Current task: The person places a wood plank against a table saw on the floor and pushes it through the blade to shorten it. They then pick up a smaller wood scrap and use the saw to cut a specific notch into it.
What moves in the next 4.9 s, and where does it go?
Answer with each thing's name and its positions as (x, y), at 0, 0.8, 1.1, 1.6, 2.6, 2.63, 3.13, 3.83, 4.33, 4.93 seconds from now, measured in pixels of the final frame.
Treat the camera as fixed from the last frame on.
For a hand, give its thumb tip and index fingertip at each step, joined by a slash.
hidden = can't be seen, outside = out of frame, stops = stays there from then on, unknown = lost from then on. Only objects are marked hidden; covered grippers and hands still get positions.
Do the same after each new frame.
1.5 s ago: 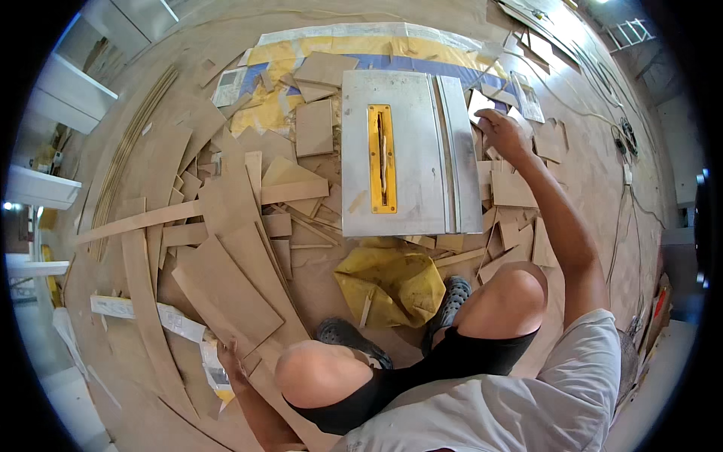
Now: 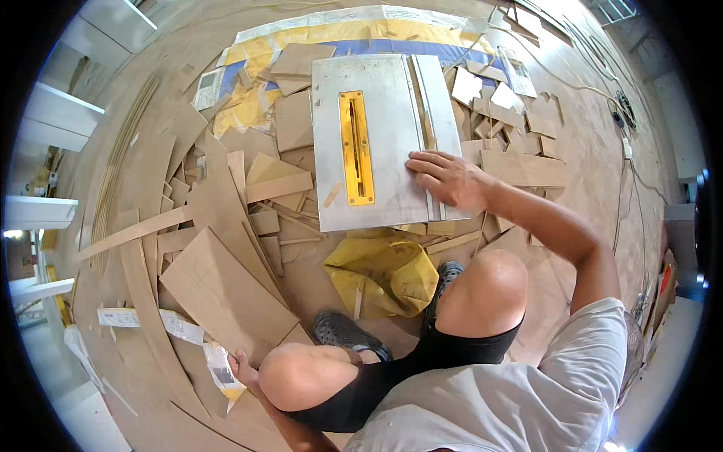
short wide wood plank: (228, 296) (197, 211) (272, 137) (309, 66) (310, 81) (310, 83) (286, 49) (318, 72) (316, 84) (319, 85)
left hand: (237, 351)/(229, 343) (183, 294)/(177, 280) (168, 194)/(172, 181) (286, 96)/(298, 102) (307, 96)/(309, 95) (310, 96)/(311, 96) (257, 67)/(262, 67) (309, 88)/(310, 87) (312, 101)/(308, 100) (313, 105)/(311, 105)
right hand: (432, 187)/(424, 177) (352, 207)/(332, 180) (355, 56)/(354, 42) (375, 52)/(372, 64) (390, 36)/(390, 35) (385, 39)/(386, 36) (380, 46)/(372, 44) (376, 47)/(380, 37) (384, 59)/(388, 46) (391, 62)/(392, 49)

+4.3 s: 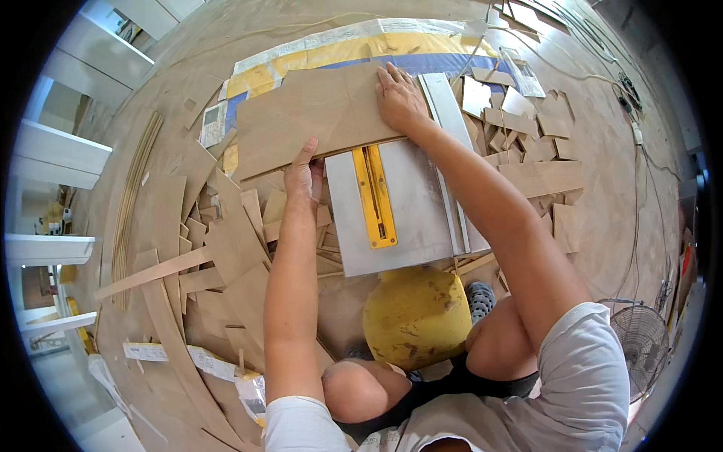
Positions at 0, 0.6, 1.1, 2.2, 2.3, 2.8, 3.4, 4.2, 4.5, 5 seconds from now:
short wide wood plank: (314, 121) (318, 122) (319, 124) (326, 150) (326, 154) (316, 176) (318, 206) (327, 244) (305, 250) (219, 359)
small rectangular wood offcut: hidden hidden hidden hidden hidden hidden hidden (399, 199) (402, 198) (497, 161)
left hand: (313, 140)/(309, 138) (315, 144)/(313, 142) (314, 146)/(309, 142) (319, 170)/(317, 165) (321, 174)/(319, 169) (323, 190)/(325, 184) (326, 215)/(327, 210) (334, 248)/(327, 240) (335, 247)/(329, 240) (261, 332)/(258, 328)
right hand: (381, 84)/(383, 69) (388, 86)/(387, 71) (388, 90)/(388, 75) (396, 116)/(394, 94) (398, 118)/(397, 96) (401, 133)/(400, 110) (408, 157)/(407, 132) (416, 191)/(414, 160) (418, 193)/(414, 161) (512, 161)/(510, 153)

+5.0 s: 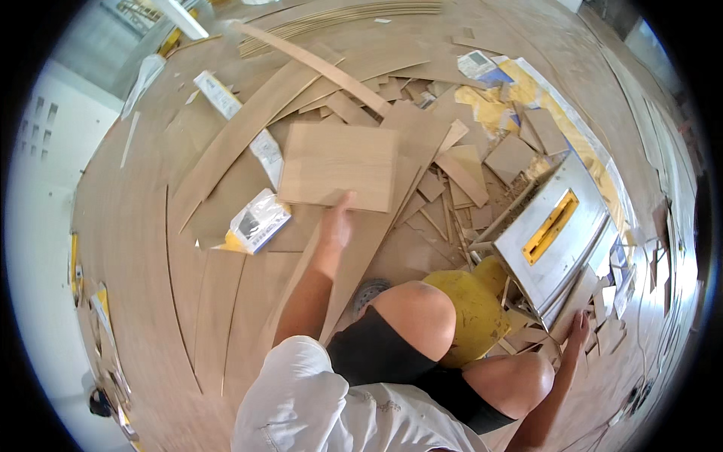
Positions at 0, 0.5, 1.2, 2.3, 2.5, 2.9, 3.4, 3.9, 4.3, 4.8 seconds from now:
short wide wood plank: (339, 167) (239, 198) stops
medium-length wood plank: (296, 288) (296, 288) (339, 234) (597, 382) (557, 367) (511, 342) (627, 219) (564, 154) (568, 157) (569, 160)
left hand: (353, 197)/(349, 191) (276, 228)/(272, 222) (315, 230)/(311, 225) (373, 227)/(357, 220) (394, 241)/(389, 222) (266, 248)/(282, 239) (495, 133)/(492, 122) (517, 129)/(514, 124) (510, 132)/(508, 130) (510, 137)/(508, 132)
right hand: (580, 314)/(582, 310) (554, 352)/(552, 347) (539, 366)/(540, 363) (592, 323)/(588, 306) (560, 358)/(556, 354) (544, 385)/(536, 383) (613, 256)/(599, 258) (590, 216)/(590, 215) (594, 214)/(600, 208) (592, 220)/(599, 212)

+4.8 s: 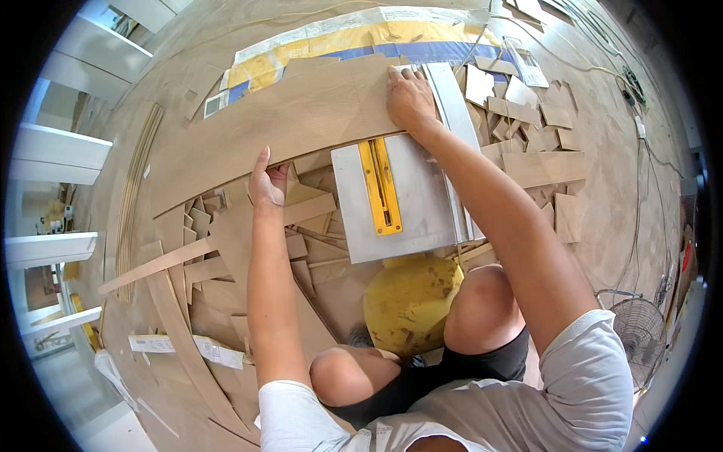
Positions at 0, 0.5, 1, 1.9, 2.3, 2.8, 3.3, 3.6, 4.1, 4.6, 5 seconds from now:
medium-length wood plank: (285, 124) (287, 124) (285, 133) (281, 142) (290, 157) (288, 183) (290, 193) (296, 207) (279, 226) (250, 226) (263, 228)
small rectangular wood offcut: hidden hidden hidden hidden hidden hidden hidden hidden (394, 182) (402, 167) (407, 180)
left hand: (264, 149)/(262, 144) (264, 151)/(263, 146) (267, 159)/(265, 155) (268, 167)/(267, 163) (269, 181)/(269, 177) (271, 203)/(270, 196) (272, 218)/(269, 208) (274, 231)/(272, 222) (280, 240)/(278, 234) (280, 226)/(278, 222) (284, 235)/(279, 227)
right hand: (396, 84)/(394, 68) (397, 86)/(394, 70) (401, 97)/(399, 79) (405, 108)/(403, 88) (408, 122)/(408, 99) (413, 142)/(412, 117) (415, 157)/(414, 131) (419, 169)/(418, 142) (423, 176)/(420, 149) (435, 178)/(426, 149) (438, 192)/(428, 162)

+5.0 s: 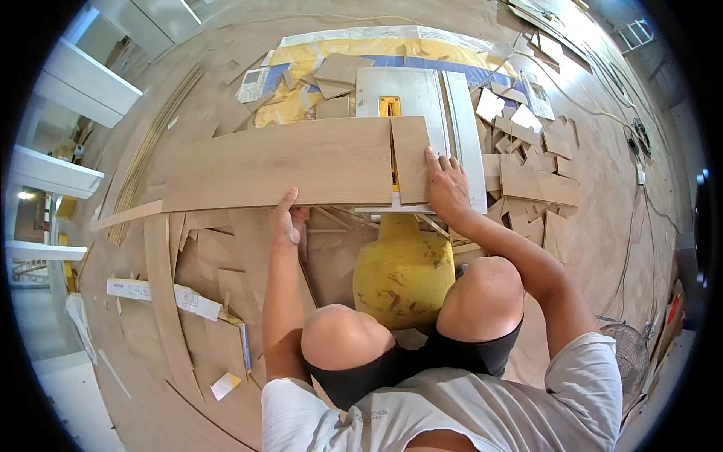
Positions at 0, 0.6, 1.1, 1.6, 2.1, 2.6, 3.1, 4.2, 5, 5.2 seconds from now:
medium-length wood plank: (282, 165) (231, 223) (216, 325) (240, 310) stops
long wood plank: (253, 254) (253, 254) (253, 254) (272, 282) (251, 266) (181, 315) (317, 306) (326, 171) (287, 105) (298, 98)
small rectangular wood offcut: (411, 160) (500, 146) (521, 165) hidden hidden hidden hidden hidden hidden hidden
left hand: (293, 189)/(290, 184) (266, 225)/(265, 222) (228, 324)/(229, 320) (273, 303)/(274, 312) (275, 314)/(278, 323) (197, 335)/(202, 366) (243, 313)/(220, 339) (157, 238)/(164, 224) (194, 139)/(201, 134) (214, 127)/(218, 129)
right hand: (437, 175)/(431, 148) (513, 158)/(512, 143) (529, 178)/(525, 180) (529, 203)/(530, 195) (542, 179)/(541, 172) (552, 78)/(540, 70) (529, 135)/(523, 127) (460, 149)/(451, 165) (411, 107)/(410, 106) (412, 99)/(413, 104)

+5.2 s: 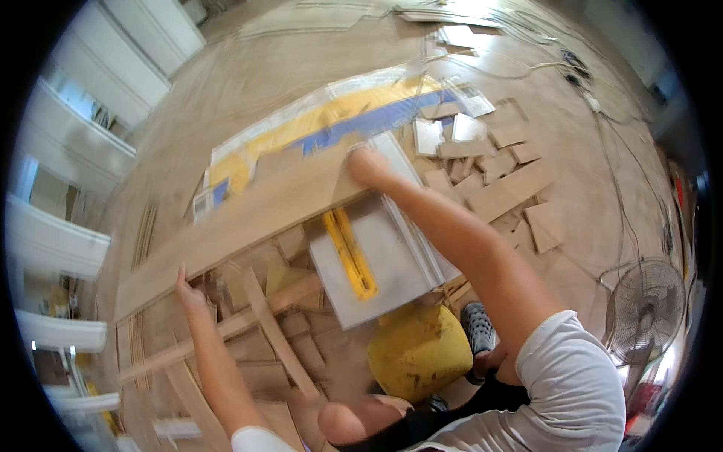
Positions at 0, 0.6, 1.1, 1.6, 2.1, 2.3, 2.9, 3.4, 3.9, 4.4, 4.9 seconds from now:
long wood plank: (243, 223) (251, 230) (247, 231) (248, 235) (245, 232) (248, 232) (248, 239) (253, 248) (256, 261) (257, 271) (262, 287)
left hand: (183, 270)/(188, 268) (191, 278)/(195, 275) (191, 279)/(193, 277) (193, 284)/(195, 281) (193, 280)/(194, 277) (194, 278)/(196, 276) (194, 285)/(196, 283) (196, 293)/(198, 291) (199, 305)/(201, 301) (201, 316)/(204, 312) (207, 329)/(209, 325)
right hand: (349, 171)/(352, 173) (340, 161)/(340, 154) (342, 165)/(341, 157) (341, 169)/(342, 158) (344, 166)/(343, 159) (345, 167)/(343, 156) (349, 173)/(347, 167) (354, 185)/(351, 173) (359, 196)/(355, 183) (365, 208)/(361, 196) (373, 223)/(368, 209)

